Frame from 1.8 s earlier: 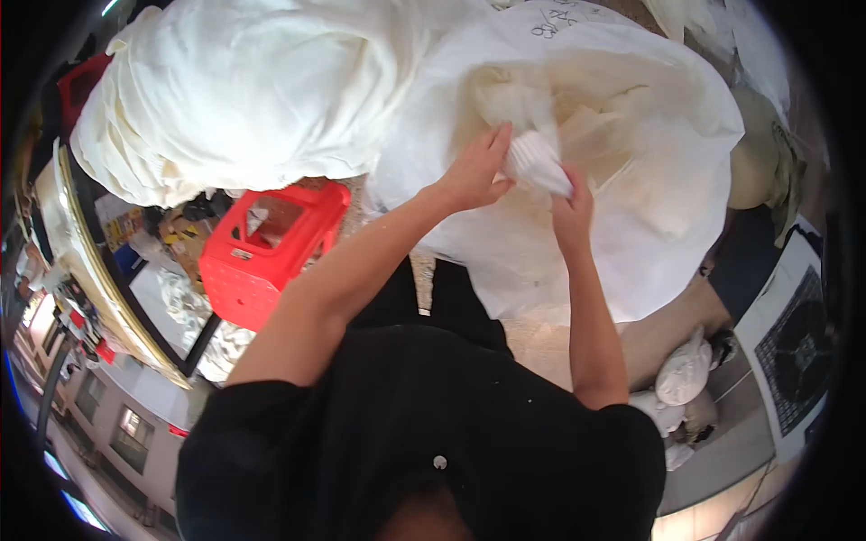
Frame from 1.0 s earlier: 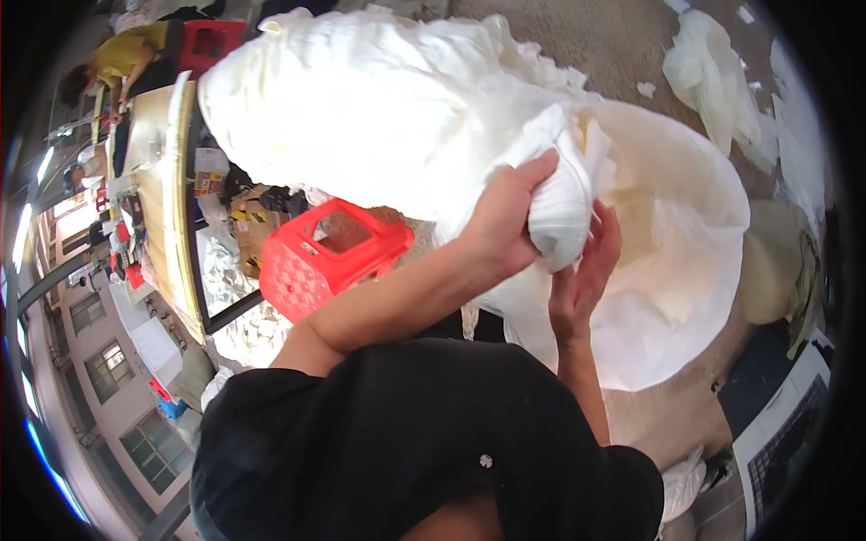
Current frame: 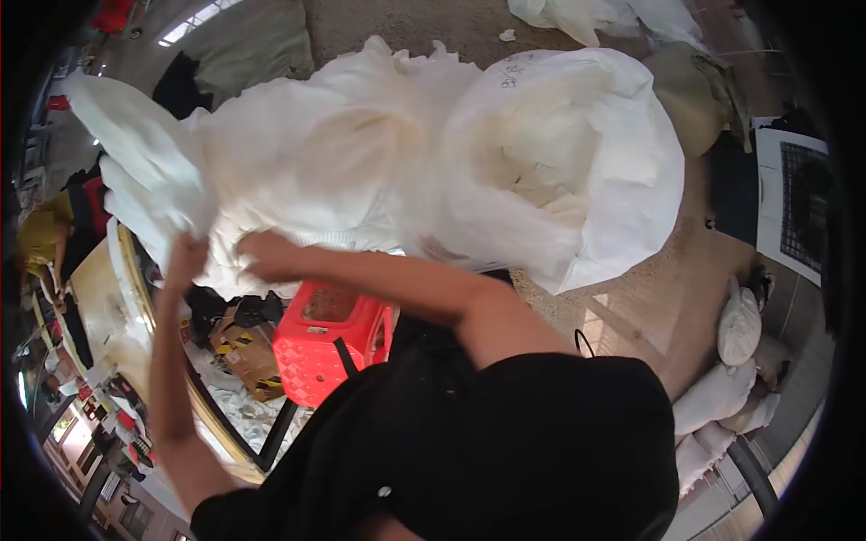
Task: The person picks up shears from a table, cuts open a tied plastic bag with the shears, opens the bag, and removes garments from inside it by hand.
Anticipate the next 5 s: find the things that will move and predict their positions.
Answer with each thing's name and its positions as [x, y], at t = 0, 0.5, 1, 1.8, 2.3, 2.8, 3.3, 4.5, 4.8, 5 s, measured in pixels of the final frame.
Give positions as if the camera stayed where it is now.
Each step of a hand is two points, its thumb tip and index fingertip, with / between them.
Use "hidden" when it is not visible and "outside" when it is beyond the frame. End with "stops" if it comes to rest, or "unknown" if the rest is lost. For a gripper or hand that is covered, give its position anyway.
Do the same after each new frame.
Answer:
white sack with clear plastic liner: [555, 169] [574, 166] [651, 174] [574, 104] [577, 144] hidden hidden [628, 156] stops
bunch of white knit garments: [156, 169] [372, 99] stops
bunch of white knit garments: hidden hidden hidden [576, 143] [576, 143] [576, 143] [594, 205] [615, 220] [616, 204] [623, 193]
left hand: [206, 243]/[204, 241] [396, 206]/[389, 178] [595, 170]/[592, 159] [550, 21]/[564, 13] [521, 59]/[519, 54] [617, 88]/[597, 70] [664, 194]/[662, 172] [672, 239]/[675, 217] [681, 222]/[680, 201] [672, 155]/[662, 149]
right hand: [250, 273]/[242, 256] [617, 209]/[637, 200] [650, 219]/[652, 204] unknown

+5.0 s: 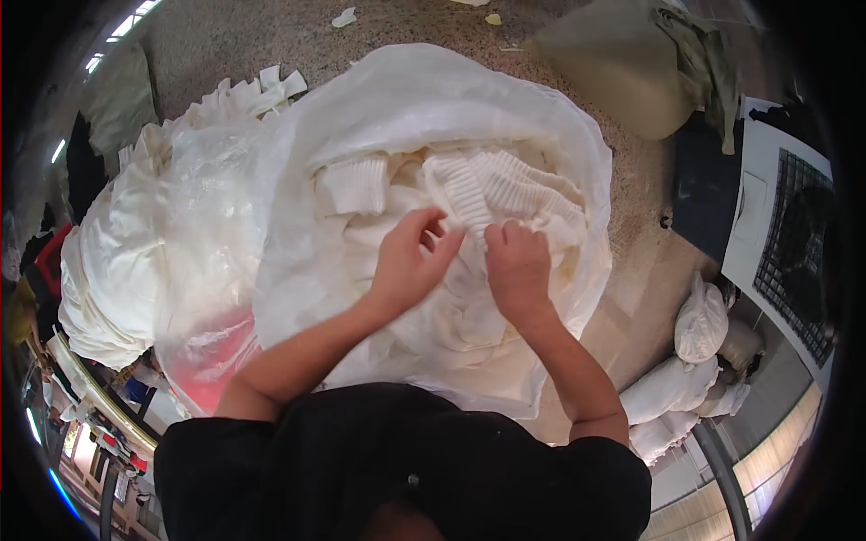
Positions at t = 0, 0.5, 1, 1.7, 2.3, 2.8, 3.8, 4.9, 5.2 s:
bunch of white knit garments: [460, 243] [458, 234] [460, 236] [458, 235] [462, 237] [463, 225] [447, 244] [409, 250] [421, 303]
left hand: [462, 251]/[451, 232] [464, 209]/[469, 204] [473, 221]/[478, 217] [449, 261]/[451, 243] [466, 253]/[469, 240] [441, 270]/[446, 253] [414, 318]/[417, 297] [387, 339]/[392, 326] [397, 359]/[339, 304]
right hand: [490, 257]/[491, 243] [496, 223]/[499, 213] [488, 235]/[483, 216] [511, 163]/[512, 148] [503, 157]/[510, 142] [459, 281]/[462, 281] [457, 247]/[458, 232] [410, 405]/[396, 391] [392, 452]/[387, 448]

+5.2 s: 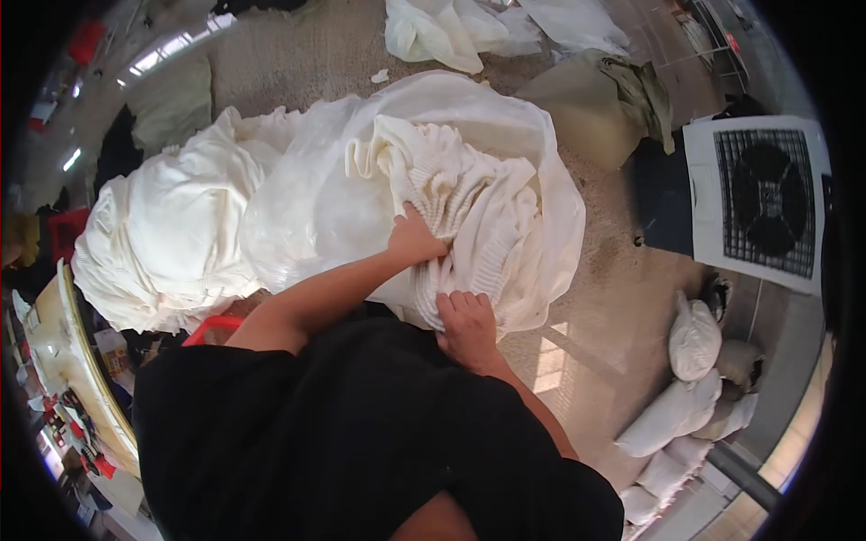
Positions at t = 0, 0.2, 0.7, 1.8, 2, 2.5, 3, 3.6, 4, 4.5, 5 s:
white sack with clear plastic liner: [426, 196] [426, 196] [426, 196] [426, 196] [426, 196] [412, 212] [403, 233] [412, 266] [448, 222] [441, 263] [428, 240]
bunch of white knit garments: [457, 216] [457, 251] [378, 300] [46, 172] [62, 253] [127, 249] [125, 228] stops
left hand: [444, 249]/[401, 209] [438, 276]/[396, 245] [373, 329]/[372, 314] unknown
right hand: [443, 328]/[443, 307] [449, 371]/[451, 355] [435, 396]/[431, 378] unknown

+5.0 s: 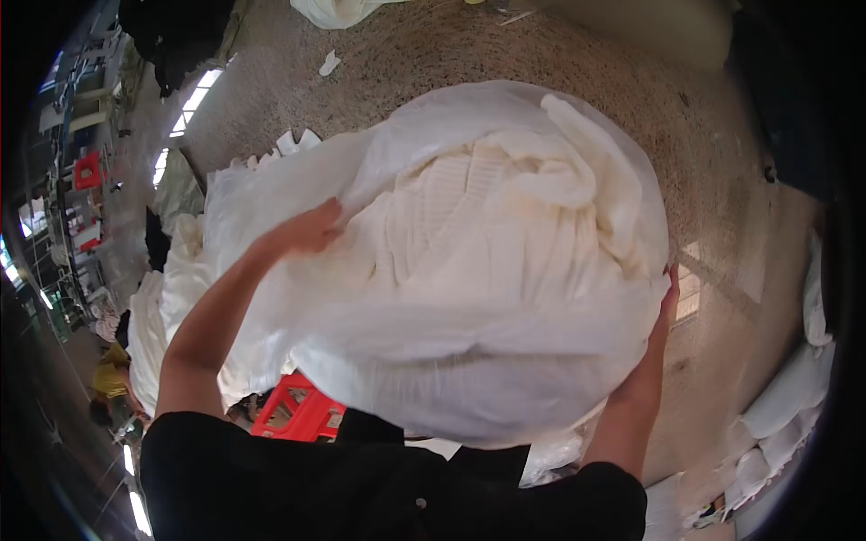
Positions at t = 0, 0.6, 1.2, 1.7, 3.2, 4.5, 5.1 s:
white sack with clear plastic liner: [467, 270] [412, 336] [430, 316] [463, 329] [450, 304] stops
bunch of white knit garments: [494, 223] [494, 223] [494, 223] [494, 223] [499, 260] [506, 279] [509, 273]
left hand: [338, 233]/[342, 208] [476, 440]/[477, 378] [350, 380]/[345, 335] [492, 458]/[515, 435] [464, 349]/[479, 325] [475, 269]/[476, 247] [477, 278]/[462, 269]
right hand: [665, 266]/[650, 254] [552, 294]/[549, 240] [592, 374]/[594, 350] [601, 404]/[617, 383] [605, 404]/[595, 397] [484, 254]/[483, 252] [408, 179]/[400, 183]

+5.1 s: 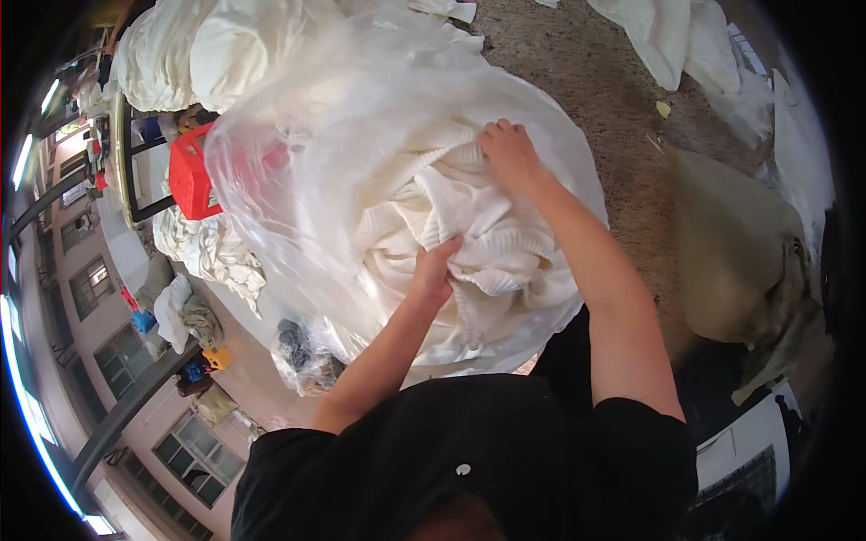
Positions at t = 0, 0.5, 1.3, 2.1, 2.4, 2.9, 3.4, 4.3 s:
bunch of white knit garments: [460, 230] [458, 231] [460, 230] [430, 271] [420, 276] [418, 263] [295, 376] [158, 298]
left hand: [462, 237]/[458, 221] [455, 240]/[453, 224] [452, 257]/[450, 237] [346, 368]/[355, 347] [337, 382]/[344, 358] [302, 392]/[307, 352] [249, 480]/[249, 475] [110, 409]/[102, 403]
right hand: [494, 151]/[488, 146] [499, 151]/[491, 144] [489, 137]/[485, 131] [485, 222]/[503, 196] [477, 266]/[494, 228] [377, 322]/[383, 289] [236, 495]/[203, 456] [112, 415]/[103, 409]

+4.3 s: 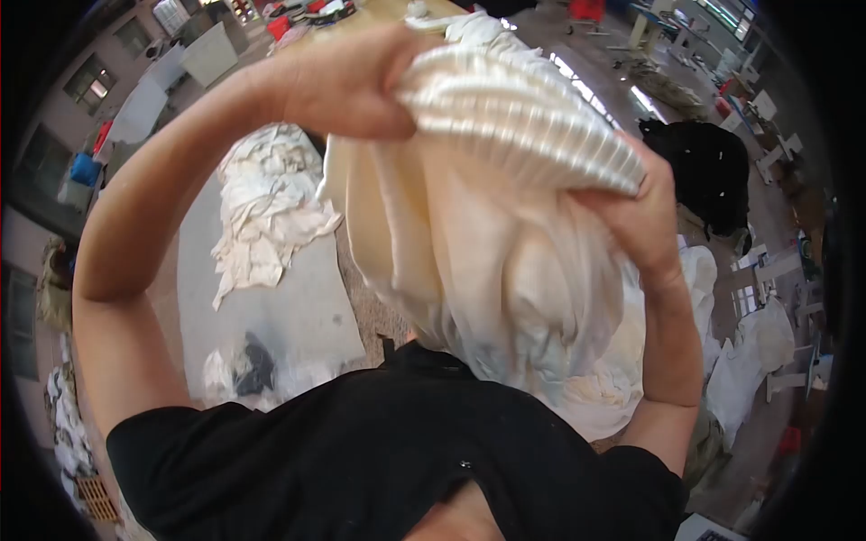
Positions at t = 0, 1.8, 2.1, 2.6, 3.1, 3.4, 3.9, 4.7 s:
white sack with clear plastic liner: [602, 379] [602, 379] [602, 379] [602, 379] [602, 379] [553, 332] stops
bunch of white knit garments: [480, 203] outside [496, 55] [500, 63] [513, 78] stops
left hand: [407, 116]/[445, 93] outside [445, 52]/[452, 48] [438, 64]/[444, 58] [431, 84]/[431, 72] [534, 202]/[549, 201] [559, 357]/[559, 352] [568, 355]/[569, 350]
right hand: [572, 182]/[573, 149] outside [484, 71]/[485, 67] [494, 118]/[496, 116] [590, 279]/[604, 285] [520, 256]/[534, 270] [552, 361]/[549, 355] [582, 373]/[580, 374]

